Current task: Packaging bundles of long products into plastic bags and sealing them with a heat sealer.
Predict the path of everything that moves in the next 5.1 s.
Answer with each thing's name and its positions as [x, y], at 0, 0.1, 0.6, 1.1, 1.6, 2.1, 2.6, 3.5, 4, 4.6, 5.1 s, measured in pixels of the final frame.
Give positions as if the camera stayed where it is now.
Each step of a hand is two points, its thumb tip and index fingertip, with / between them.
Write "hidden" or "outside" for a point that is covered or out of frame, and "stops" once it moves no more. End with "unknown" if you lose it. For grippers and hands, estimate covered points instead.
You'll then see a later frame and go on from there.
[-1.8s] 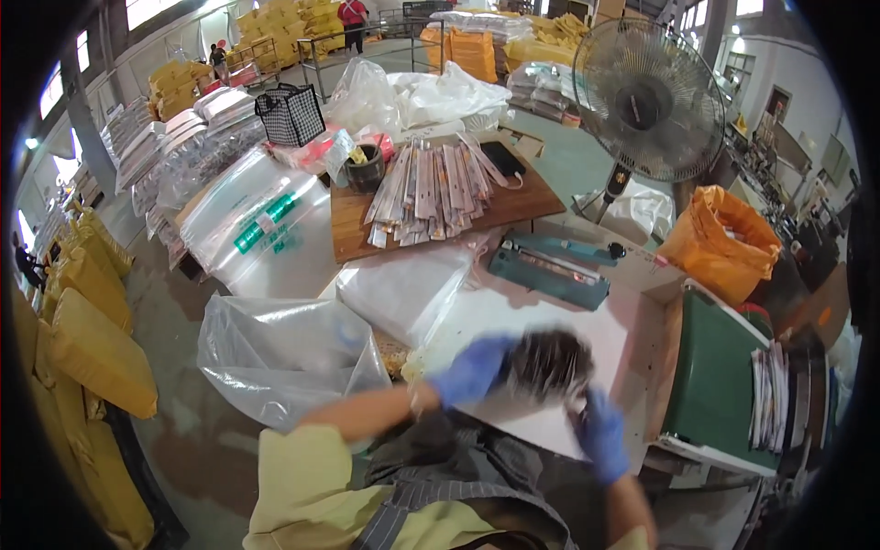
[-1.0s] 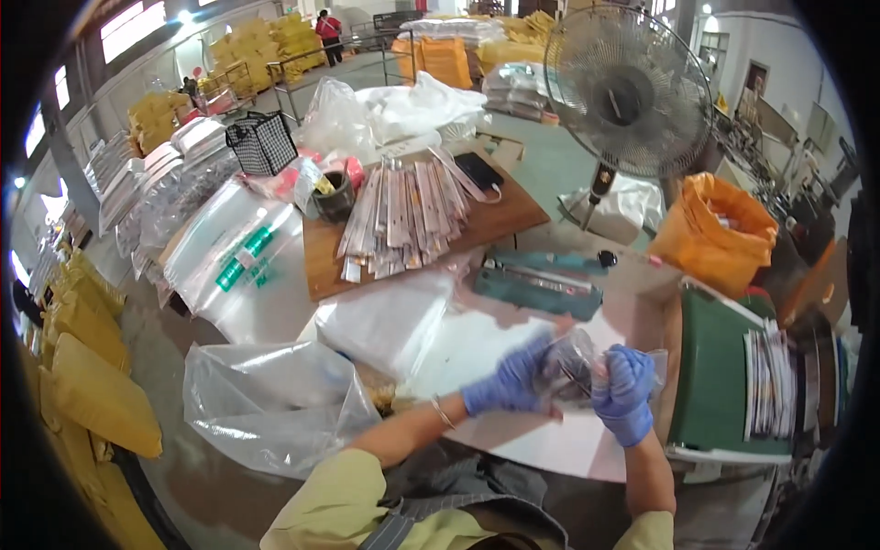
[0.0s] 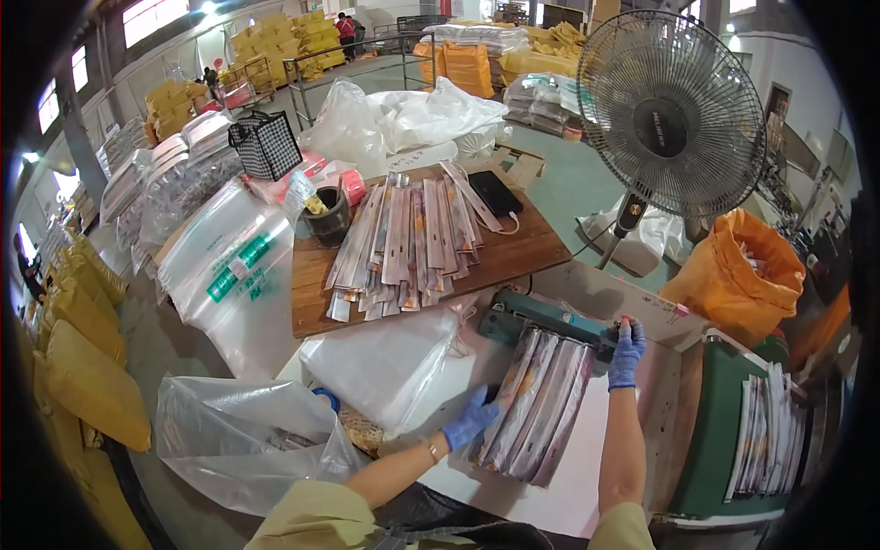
clear bag of long packets: [536, 403] [533, 402] [487, 422] [479, 439] stops
small clear plastic bag: hidden hidden [398, 355] [400, 359] [402, 343] [399, 346] [410, 347] [393, 351] [403, 352] [416, 364] [411, 351]
left hand: [509, 400]/[498, 391] [488, 427]/[478, 410] [406, 358]/[401, 352] [392, 323]/[388, 328] [400, 332]/[397, 334] [414, 359]/[413, 362] [411, 344]/[406, 353] [432, 406]/[420, 384] [415, 405]/[408, 400] [385, 363]/[373, 365] [429, 390]/[427, 381]
right hand: [623, 319]/[622, 314] [621, 318]/[620, 314] [497, 427]/[517, 405] [475, 377]/[471, 384] [444, 366]/[441, 372] [446, 369]/[449, 381] [441, 367]/[438, 373] [443, 375]/[440, 387] [447, 401]/[431, 398] [473, 405]/[477, 414] [453, 402]/[448, 401]

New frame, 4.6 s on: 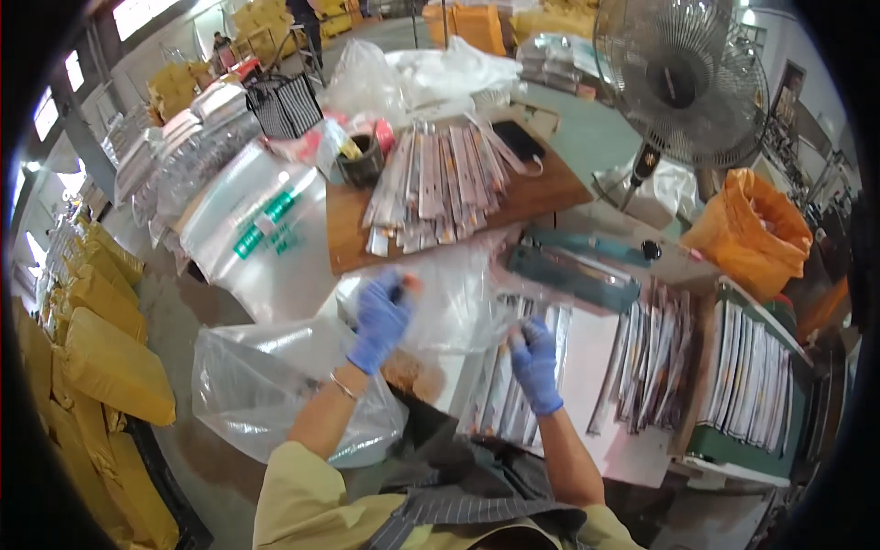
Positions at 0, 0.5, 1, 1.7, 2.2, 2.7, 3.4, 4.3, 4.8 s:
bundle of long packets: [652, 357] [652, 357] [652, 357] [652, 357] [657, 361] [637, 357] [667, 369] [503, 440] [538, 408]
small clear plastic bag: [451, 300] [446, 287] [468, 285] [478, 298] [456, 300] [456, 300] [456, 300] [462, 299] [544, 357]
left hand: [430, 289]/[418, 293] [471, 316]/[469, 308] [484, 323]/[480, 307] [485, 341]/[500, 323] [662, 347]/[626, 319] [669, 342]/[632, 312] [642, 419]/[676, 309] [451, 346]/[442, 330] [517, 398]/[521, 381]
right hand: [513, 331]/[516, 340] [495, 326]/[490, 326] [493, 330]/[491, 338] [604, 318]/[634, 284] [697, 340]/[712, 340] [670, 334]/[667, 331] [661, 397]/[713, 342] [499, 370]/[483, 367] [581, 368]/[560, 340]

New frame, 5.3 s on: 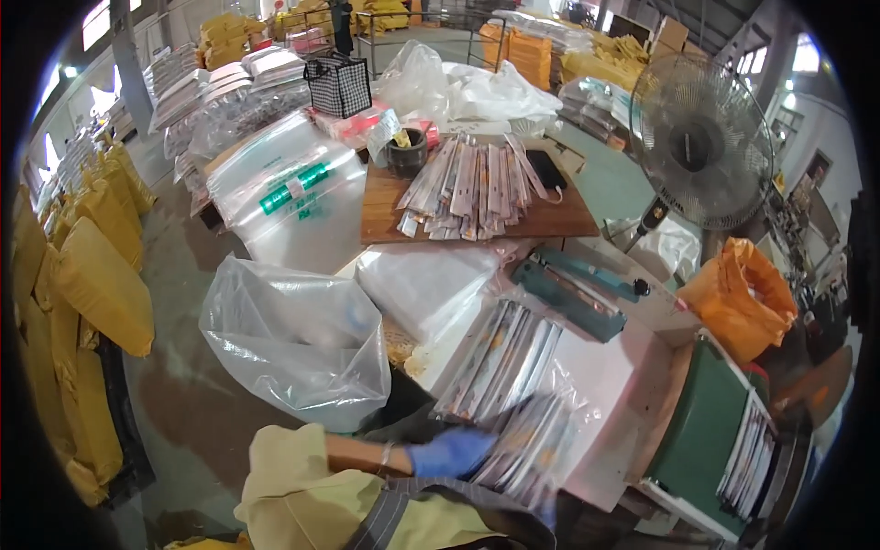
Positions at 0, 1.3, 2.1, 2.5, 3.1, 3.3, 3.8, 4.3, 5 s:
clear bag of long packets: [500, 364] [500, 364] [472, 377] [366, 339] [276, 374] [238, 363] hidden hidden hidden
bundle of long packets: [528, 447] [557, 361] [494, 354] [419, 273] [301, 366] [258, 356] hidden hidden hidden
small clear plastic bag: [539, 429] [552, 360] [497, 348] [463, 243] [317, 366] [267, 357] hidden hidden hidden
small clear plastic bag: hidden hidden hidden hidden hidden hidden hidden [407, 286] [426, 283]
large clear plastic sack: [296, 341] [296, 341] [296, 341] [296, 341] [275, 370] [247, 362] [276, 370] [275, 338] [275, 338]
teal heat sealer arm: [591, 272] [574, 249] [580, 259] stops
left hand: [483, 453]/[489, 443] [568, 322]/[569, 326] [500, 351]/[482, 320] [331, 295]/[340, 273] [219, 344]/[224, 316] [197, 337]/[205, 298] [193, 322]/[195, 306] [407, 286]/[406, 278] [433, 285]/[442, 263]
right hand: [568, 446]/[572, 435] [625, 251]/[626, 250] [514, 370]/[523, 358] [417, 372]/[449, 329] [320, 403]/[323, 357] [303, 399]/[302, 364] [328, 432]/[322, 411] [343, 422]/[340, 400] [459, 340]/[464, 340]

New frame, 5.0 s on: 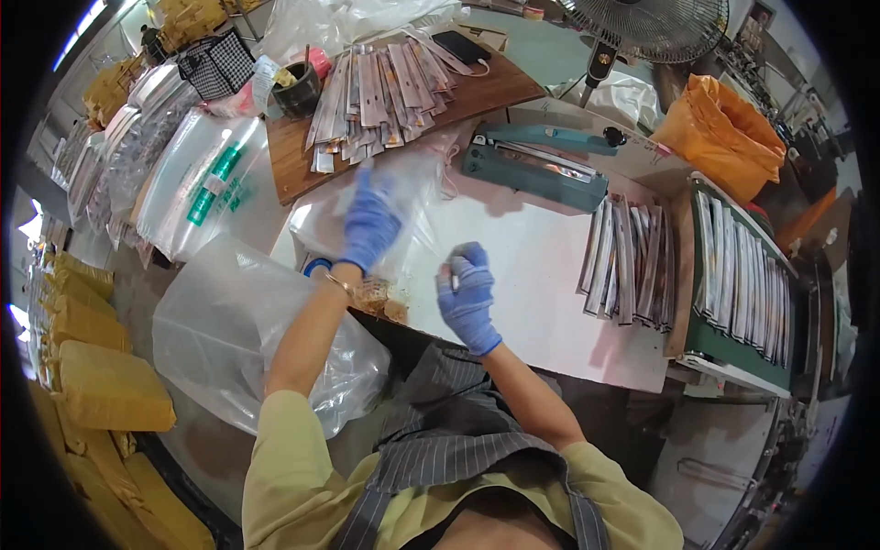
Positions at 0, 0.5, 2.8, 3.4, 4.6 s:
bundle of long packets: [630, 264] [630, 264] [544, 359] [480, 366] [581, 228]
small clear plastic bag: [392, 213] [477, 224] [458, 224] [431, 255] [585, 235]
left hand: [400, 212]/[401, 184] [504, 309]/[520, 291] [545, 288]/[561, 291] [431, 321]/[445, 298] [566, 167]/[567, 172]
right hand: [447, 265]/[453, 262] [546, 264]/[568, 229] [561, 281]/[540, 260] [451, 279]/[438, 262] [625, 216]/[654, 192]

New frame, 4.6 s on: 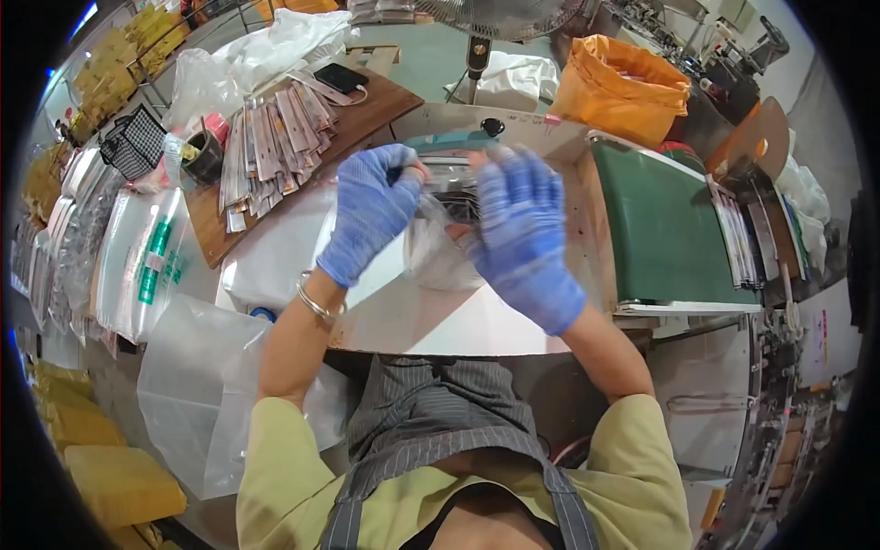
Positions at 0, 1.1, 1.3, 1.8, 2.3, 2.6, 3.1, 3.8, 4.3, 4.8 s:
bundle of long packets: [448, 227] [419, 268] stops
small clear plastic bag: [445, 234] [418, 265] stops
small clear plastic bag: hidden hidden hidden hidden hidden [323, 235] [296, 266] [322, 212] [313, 236] [284, 268]
teal heat sealer arm: [451, 139] [428, 163] [424, 163] [448, 143] stops
left hand: [416, 177]/[419, 180] [316, 245]/[313, 235] [275, 256]/[271, 259] [299, 241]/[287, 235] [300, 244]/[303, 239] [301, 229]/[300, 231] [351, 243]/[341, 246] [308, 205]/[306, 211] [347, 210]/[341, 208] [314, 246]/[310, 253]
right hand: [481, 204]/[499, 174] [480, 145]/[478, 145] [483, 146]/[482, 142] [332, 245]/[344, 240] [343, 251]/[341, 252] [368, 224]/[380, 236] [355, 231]/[359, 232] [361, 187]/[350, 185] [345, 192]/[334, 199] [329, 246]/[332, 249]

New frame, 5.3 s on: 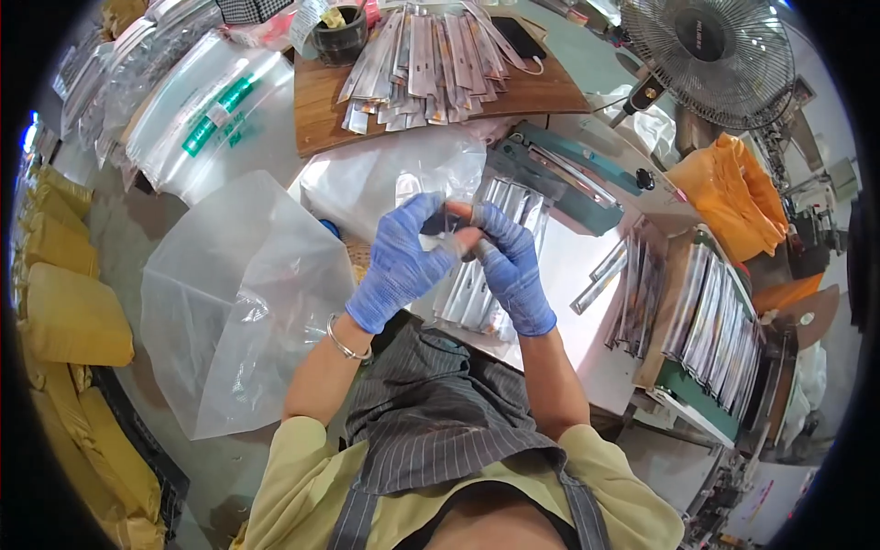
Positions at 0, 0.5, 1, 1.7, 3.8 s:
bundle of long packets: [674, 302] [674, 302] [674, 302] [674, 302] [651, 304]
small clear plastic bag: [433, 186] [423, 190] [421, 191] [429, 200] [452, 207]
left hand: [463, 227]/[459, 212] [442, 226]/[450, 222] [430, 225]/[438, 226] [398, 214]/[386, 222] [643, 263]/[621, 247]
right hand: [471, 239]/[456, 210] [468, 253]/[450, 233] [451, 245]/[439, 235] [493, 228]/[496, 235] [643, 264]/[636, 272]

